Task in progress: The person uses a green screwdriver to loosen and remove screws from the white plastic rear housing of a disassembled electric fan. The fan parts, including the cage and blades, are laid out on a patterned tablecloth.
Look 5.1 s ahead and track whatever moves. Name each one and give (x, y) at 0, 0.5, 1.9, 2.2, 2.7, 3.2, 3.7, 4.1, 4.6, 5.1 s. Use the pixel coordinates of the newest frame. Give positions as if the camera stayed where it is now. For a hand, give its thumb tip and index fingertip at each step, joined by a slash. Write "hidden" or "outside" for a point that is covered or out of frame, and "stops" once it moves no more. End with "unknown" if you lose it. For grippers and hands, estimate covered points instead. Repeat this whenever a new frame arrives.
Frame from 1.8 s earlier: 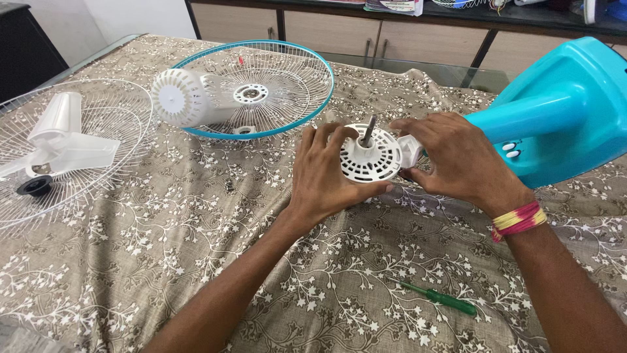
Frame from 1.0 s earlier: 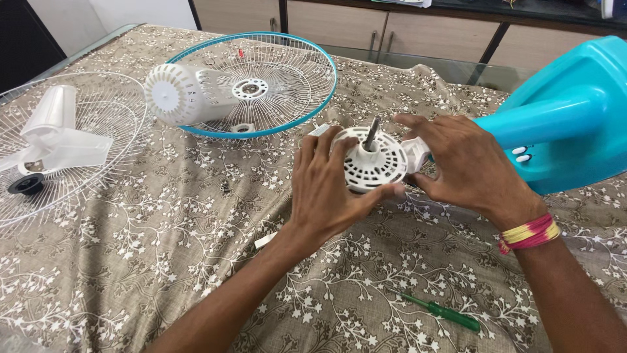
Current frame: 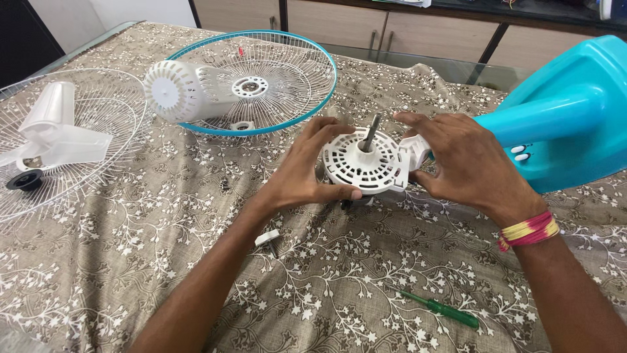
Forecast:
turquoise fan stand with motor: (558, 118) (560, 119) (557, 113) (551, 107) (526, 101) (506, 92) (497, 96) stops
left hand: (353, 199)/(349, 134) (375, 196)/(346, 127) (366, 193)/(347, 138) (376, 197)/(345, 140) (374, 201)/(344, 138) (372, 198)/(328, 120) (357, 194)/(333, 123) (359, 192)/(328, 119) (367, 190)/(326, 118) (366, 188)/(327, 118)
right hand: (411, 176)/(397, 111) (407, 174)/(397, 116) (391, 196)/(390, 151) (394, 198)/(388, 150) (397, 197)/(387, 147) (390, 202)/(387, 142) (390, 197)/(389, 150) (383, 198)/(383, 144) (385, 202)/(384, 144) (377, 202)/(384, 116)

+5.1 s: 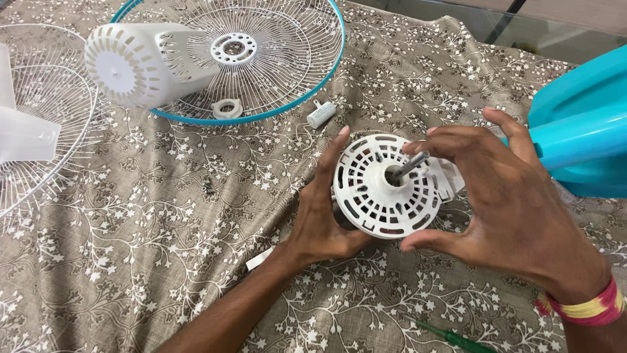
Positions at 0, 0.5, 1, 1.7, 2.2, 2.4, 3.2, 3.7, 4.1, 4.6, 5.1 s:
white slotted round motor cover: (387, 185) (389, 186) (390, 187) (391, 189) (400, 185) (393, 197) (396, 196) (389, 199) (382, 193) (387, 188) (389, 195)
turquoise fan stand with motor: (586, 135) (588, 138) (587, 139) (563, 157) (539, 179) (531, 193) (540, 192) (578, 123) (559, 148) (549, 141) (553, 147)
small metal screw: hidden hidden hidden hidden hidden hidden hidden (369, 181) (359, 192) hidden hidden
left hand: (385, 219)/(341, 132) (388, 224)/(345, 134) (390, 228)/(344, 132) (388, 223)/(339, 126) (382, 240)/(350, 137) (386, 253)/(348, 142) (388, 257)/(341, 143) (383, 235)/(343, 139) (386, 230)/(343, 135) (390, 231)/(344, 137) (391, 235)/(349, 136)
right hand: (402, 253)/(421, 143) (402, 254)/(417, 142) (408, 263)/(422, 137) (371, 223)/(383, 148) (209, 161)/(203, 164) (207, 169)/(195, 174) (187, 160)/(190, 163) (377, 188)/(346, 150) (371, 201)/(356, 177) (390, 208)/(369, 181) (403, 204)/(374, 188)

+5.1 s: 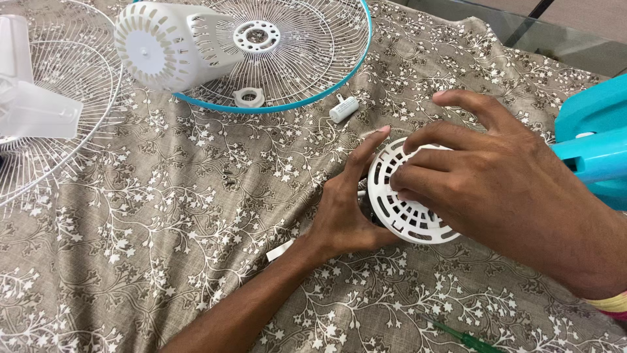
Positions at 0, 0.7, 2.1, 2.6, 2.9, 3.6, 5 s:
turquoise fan stand with motor: (596, 152) (593, 149) (588, 148) (582, 149) (579, 150) (572, 154) (593, 158)
right hand: (429, 200)/(402, 182) (411, 197)/(416, 178) (435, 199)/(412, 172) (414, 192)/(408, 173) (428, 195)/(410, 185) (407, 195)/(412, 170) (399, 194)/(406, 165)

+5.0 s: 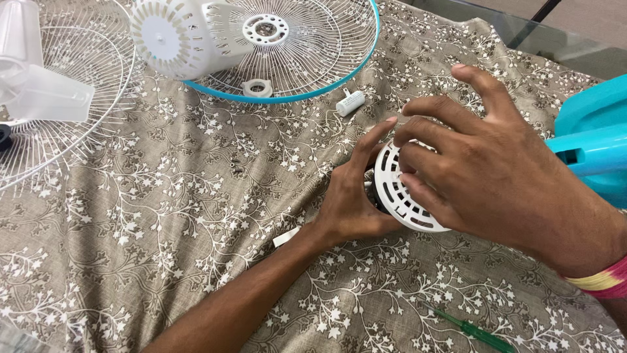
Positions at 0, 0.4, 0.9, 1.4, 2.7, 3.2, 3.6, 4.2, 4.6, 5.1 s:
turquoise fan stand with motor: (596, 147) (605, 146) (608, 146) (611, 149) outside outside outside outside outside outside
green screwdriver: (473, 330) (473, 330) (473, 330) (473, 330) (473, 330) (487, 305) outside (509, 144) (498, 141) (497, 145)
left hand: (417, 216)/(388, 117) (419, 215)/(390, 118) (418, 217)/(390, 118) (417, 215)/(391, 119) (418, 219)/(399, 133) (422, 220)/(399, 138) (422, 220)/(410, 145) (422, 218)/(404, 132) stops
right hand: (407, 181)/(415, 154) (412, 181)/(413, 156) (409, 184)/(418, 160) (403, 178)/(411, 147) outside/(495, 318) (496, 314)/(489, 298) outside (530, 127)/(533, 88) (520, 132)/(518, 100) (520, 134)/(512, 103)

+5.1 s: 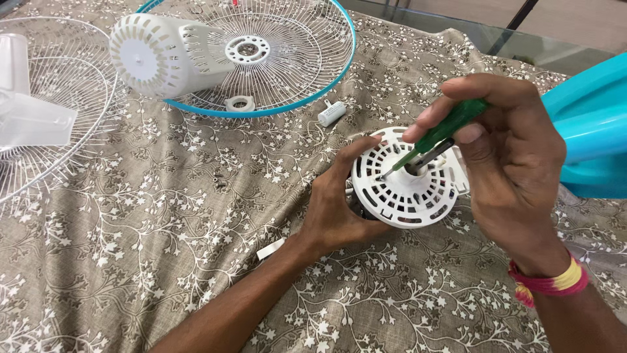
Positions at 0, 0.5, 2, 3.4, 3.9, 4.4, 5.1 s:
turquoise fan stand with motor: (592, 129) (592, 132) (595, 140) (588, 137) (596, 135) (612, 128) (594, 139)
green screwdriver: (438, 134) (431, 143) (420, 162) (417, 152) (422, 148) (435, 150) (418, 141)
left hand: (401, 219)/(373, 139) (402, 220)/(375, 141) (400, 218)/(379, 144) (416, 232)/(374, 143) (417, 233)/(376, 139) (416, 236)/(377, 146) (401, 227)/(375, 138)
right hand: (460, 123)/(451, 96) (439, 140)/(444, 93) (394, 177)/(421, 113) (419, 155)/(417, 111) (412, 158)/(426, 118) (430, 161)/(431, 126) (433, 135)/(402, 117)

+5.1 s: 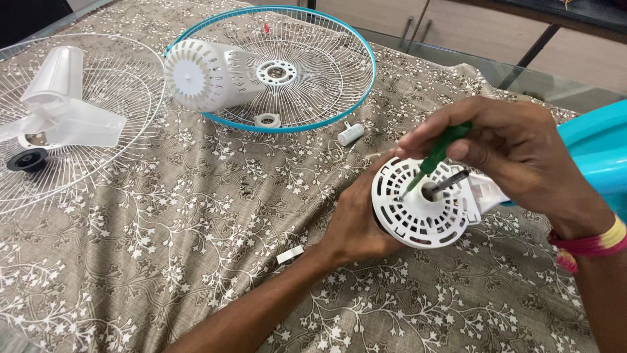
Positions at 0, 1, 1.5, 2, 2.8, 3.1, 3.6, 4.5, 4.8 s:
white slotted round motor cover: (422, 201) (420, 194) (421, 201) (424, 211) (419, 203) (420, 204) (417, 192) (416, 185) (417, 185)
turquoise fan stand with motor: (598, 162) (573, 165) (571, 154) (569, 175) (579, 167) (584, 174) (578, 161) stops
green screwdriver: (437, 154) (448, 159) (449, 161) (446, 158) (439, 156) (439, 156) (428, 160) (436, 140) (434, 140)
small metal screw: (400, 199) (396, 190) (395, 194) (399, 203) (399, 195) (401, 197) (398, 190) (397, 183) (398, 183)
left hand: (415, 237)/(394, 152) (416, 230)/(401, 165) (414, 234)/(396, 164) (420, 244)/(410, 172) (417, 243)/(407, 166) (418, 268)/(406, 157) (424, 244)/(388, 140) (429, 238)/(394, 146) (431, 237)/(396, 140)
right hand: (450, 149)/(422, 133) (450, 147)/(451, 136) (440, 156)/(452, 114) (468, 152)/(450, 92) (448, 163)/(447, 104) (449, 161)/(443, 119) (419, 164)/(434, 131) (448, 141)/(445, 106) (446, 141)/(444, 108)

